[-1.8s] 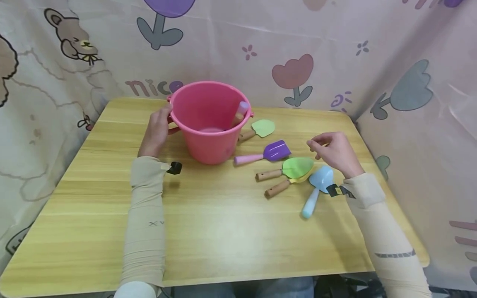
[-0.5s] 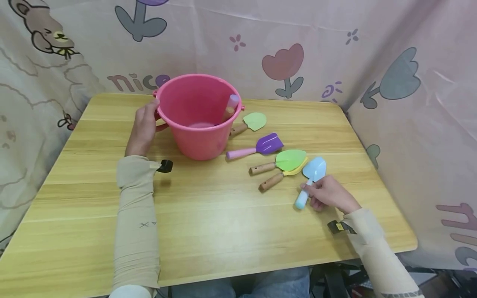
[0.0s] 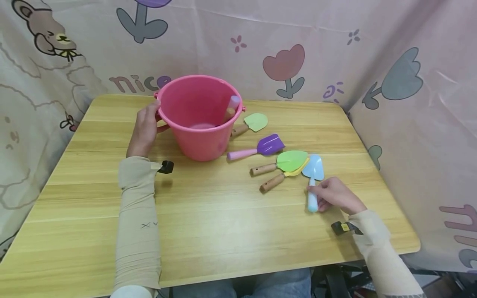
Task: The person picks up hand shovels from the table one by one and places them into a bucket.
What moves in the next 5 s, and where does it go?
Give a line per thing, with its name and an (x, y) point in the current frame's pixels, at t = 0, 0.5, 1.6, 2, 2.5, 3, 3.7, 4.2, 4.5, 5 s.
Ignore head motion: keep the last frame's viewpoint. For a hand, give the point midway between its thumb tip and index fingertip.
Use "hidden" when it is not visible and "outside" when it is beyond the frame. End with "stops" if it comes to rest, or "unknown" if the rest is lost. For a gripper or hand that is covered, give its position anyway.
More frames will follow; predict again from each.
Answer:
light blue shovel: (313, 180) (317, 172) (321, 164) (322, 160) (325, 157) (324, 150) (307, 134) (301, 129) (294, 124) (281, 114)
right hand: (307, 196) (316, 181) (333, 170) (336, 166) (342, 162) (341, 156) (330, 140) (324, 135) (319, 129) (309, 118)

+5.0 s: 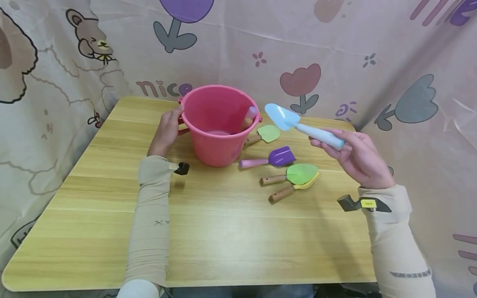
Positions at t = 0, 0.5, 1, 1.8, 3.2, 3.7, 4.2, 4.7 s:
light blue shovel: (299, 125) (283, 118) (259, 113) (241, 121) (233, 130) stops
right hand: (325, 131) (311, 120) (287, 117) (264, 119) (239, 118) (232, 124) (226, 131) (228, 130)

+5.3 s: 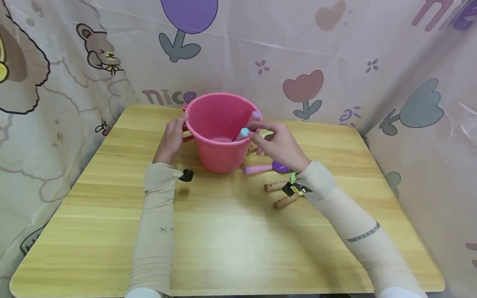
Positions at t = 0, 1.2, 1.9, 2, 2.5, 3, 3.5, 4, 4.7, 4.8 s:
yellow shovel with wooden handle: (297, 195) (297, 195) (303, 194) (304, 193) (313, 189) (314, 184) (319, 176) (318, 169) (323, 162) (324, 162)
right hand: (242, 131) (296, 184) (283, 201) (286, 201) (302, 200) (317, 192) (330, 183) (339, 173) (343, 163) (344, 162)

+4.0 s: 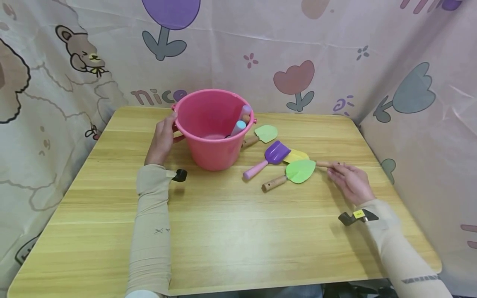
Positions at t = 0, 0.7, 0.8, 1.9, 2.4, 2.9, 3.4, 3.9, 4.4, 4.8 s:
yellow shovel with wooden handle: (312, 162) (316, 155) (317, 155) (322, 144) (319, 134) (312, 121) (302, 111) (280, 102) (252, 106) (236, 116)
right hand: (333, 165) (336, 155) (337, 154) (344, 139) (342, 128) (338, 112) (328, 99) (305, 87) (273, 85) (252, 95)

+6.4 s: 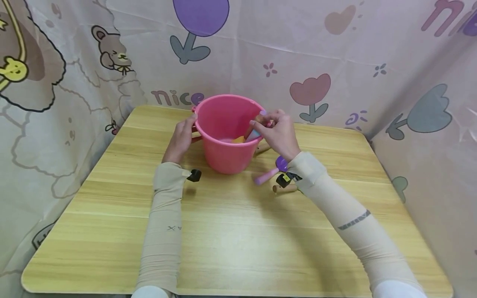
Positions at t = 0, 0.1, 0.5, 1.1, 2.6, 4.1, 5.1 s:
yellow shovel with wooden handle: (245, 137) (245, 137) (248, 133) (259, 122) stops
green pointed trowel with wooden handle: (294, 188) (294, 188) (294, 188) (294, 188) (307, 184) (316, 180) (321, 172)
right hand: (248, 123) (248, 124) (248, 127) (278, 119) (278, 187) (313, 193) (329, 183)

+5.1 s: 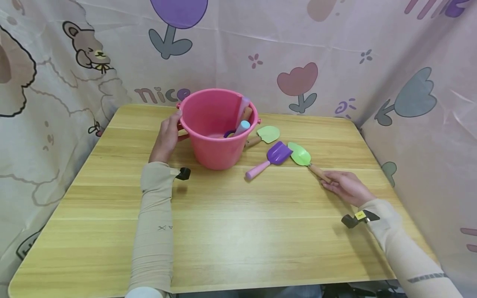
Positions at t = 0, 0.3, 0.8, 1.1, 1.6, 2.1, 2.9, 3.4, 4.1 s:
green pointed trowel with wooden handle: (309, 164) (309, 162) (312, 160) (316, 157) (321, 150) (321, 142) (314, 126) (304, 116) (285, 105)
right hand: (319, 174) (325, 170) (331, 165) (336, 162) (344, 155) (347, 146) (345, 129) (338, 118) (318, 103)

